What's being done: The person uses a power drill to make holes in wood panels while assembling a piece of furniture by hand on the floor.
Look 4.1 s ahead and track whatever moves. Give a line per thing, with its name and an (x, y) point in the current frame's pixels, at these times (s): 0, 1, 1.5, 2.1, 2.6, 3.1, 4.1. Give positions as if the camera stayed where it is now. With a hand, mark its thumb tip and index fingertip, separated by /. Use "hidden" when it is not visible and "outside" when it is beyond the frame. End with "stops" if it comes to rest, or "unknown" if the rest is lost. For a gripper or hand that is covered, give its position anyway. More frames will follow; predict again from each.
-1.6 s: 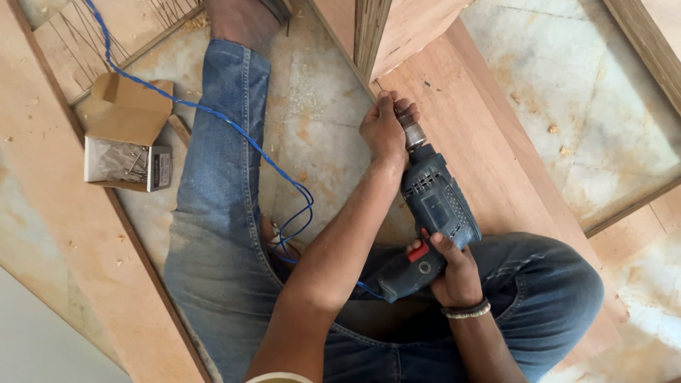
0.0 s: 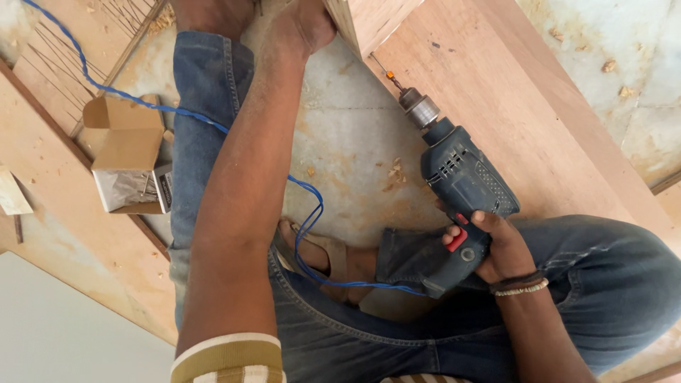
blue corded power drill: (464, 186) (453, 180) (445, 162) (448, 151) (443, 148) (441, 152) (532, 141)
right hand: (477, 214)/(456, 194) (445, 217)/(451, 199) (434, 208)/(444, 189) (430, 194)/(440, 176) (428, 187)/(441, 165) (431, 181)/(435, 170) (520, 166)/(510, 151)

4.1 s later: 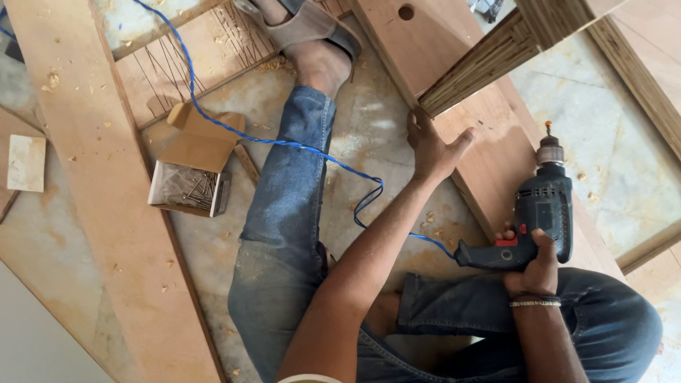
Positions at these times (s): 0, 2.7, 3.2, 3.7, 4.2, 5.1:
blue corded power drill: (543, 213) (567, 254) (518, 237) (486, 232) (461, 230) (454, 224)
left hand: (475, 136)/(417, 109) (575, 40)/(551, 0) (553, 36)/outside (572, 37)/outside (569, 27)/(568, 14) outside
right hand: (535, 230)/(522, 220) (582, 292)/(545, 257) (570, 281)/(532, 278) (517, 258)/(492, 259) (483, 244)/(469, 241) outside

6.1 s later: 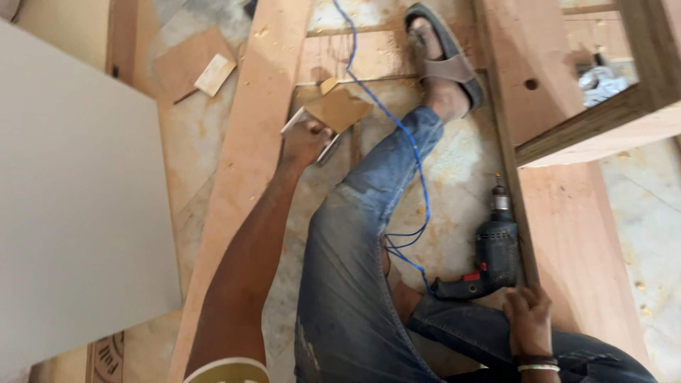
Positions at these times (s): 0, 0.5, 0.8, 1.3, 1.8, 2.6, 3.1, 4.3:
blue corded power drill: (496, 252) (493, 253) (499, 247) (511, 255) (592, 301) (589, 302) (533, 346) outside
long metal screw: hidden hidden hidden hidden (522, 133) (551, 144) (438, 133) hidden
left hand: (333, 129)/(332, 133) (316, 138)/(316, 139) (311, 142)/(310, 135) (342, 116)/(345, 107) (535, 141)/(534, 142) (565, 153)/(562, 159) (454, 154)/(471, 150) (294, 294)/(290, 294)
right hand: (515, 287)/(523, 280) (512, 278)/(494, 285) (501, 262)/(481, 268) (505, 275)/(486, 276) (561, 337)/(539, 308) (561, 339)/(541, 312) outside/(495, 332) outside

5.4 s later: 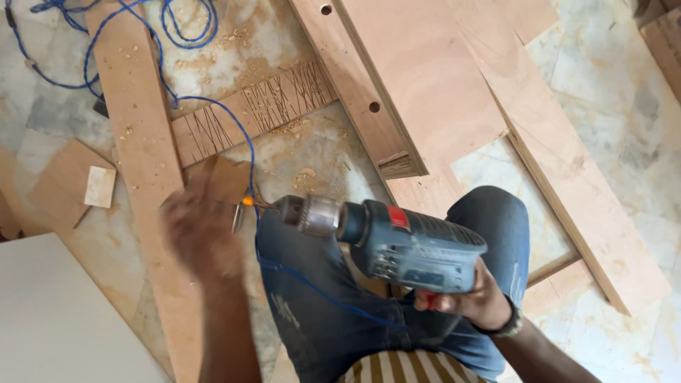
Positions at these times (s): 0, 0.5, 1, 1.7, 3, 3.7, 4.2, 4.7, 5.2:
blue corded power drill: (410, 247) (512, 336) (511, 344) (525, 326) (513, 329) (501, 324) (483, 329) (462, 334) (446, 362)
long metal screw: hidden (410, 204) (439, 205) hidden (437, 188) (432, 185) (434, 183) (420, 186) (396, 195)
left hand: (192, 220)/(189, 210) (410, 210)/(420, 210) (447, 211)/(456, 217) (428, 208)/(440, 214) (450, 202)/(456, 204) (441, 194)/(448, 197) (434, 189)/(449, 196) (396, 157)/(392, 162) (413, 121)/(394, 113)
right hand: (442, 307)/(425, 261) outside/(515, 359) outside/(507, 374) (525, 377)/(524, 349) outside/(509, 369) outside/(511, 333) outside/(520, 330) outside/(506, 344) (496, 378)/(467, 368)

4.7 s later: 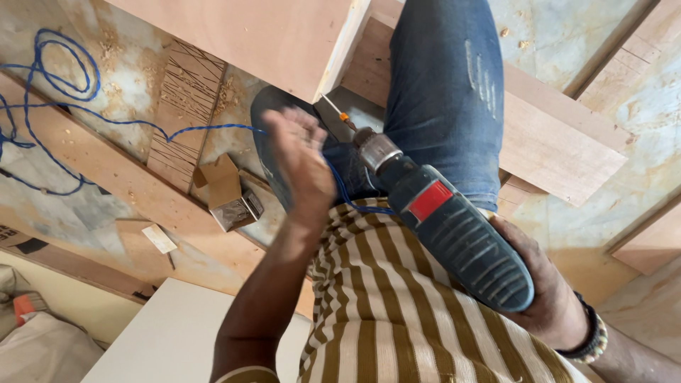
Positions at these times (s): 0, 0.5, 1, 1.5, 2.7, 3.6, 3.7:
blue corded power drill: (455, 236) (461, 258) (459, 256) (459, 250) (460, 230) (458, 237) (454, 236)
left hand: (265, 113)/(285, 101) (254, 50)/(252, 36) (249, 49)/(250, 35) (249, 45)/(251, 31) (251, 40)/(255, 33) (247, 45)/(251, 36) (253, 44)/(254, 37)
right hand: (482, 302)/(504, 228) (519, 253)/(487, 252) (511, 247)/(478, 257) (508, 242)/(472, 252) (473, 282)/(495, 212) (468, 281)/(485, 209) (463, 265)/(457, 208)

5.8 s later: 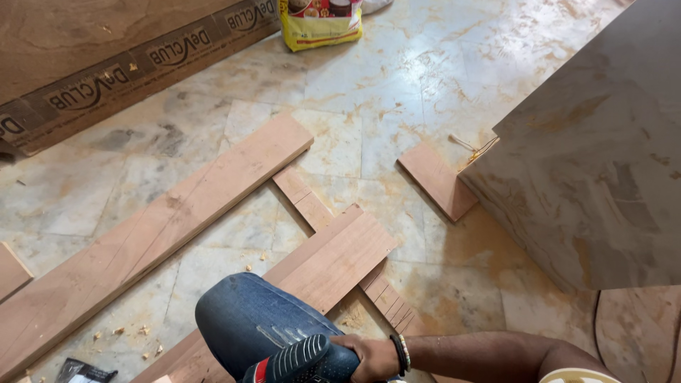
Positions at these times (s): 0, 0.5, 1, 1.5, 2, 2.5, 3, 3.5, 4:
blue corded power drill: (300, 364) (311, 364) (300, 378) (300, 364) (319, 369) (326, 362) (325, 370) (362, 338) outside
right hand: outside/(310, 355) (354, 365)/(337, 374) outside/(328, 379) outside/(332, 373) outside/(348, 378) outside/(358, 370) outside/(342, 364) outside outside

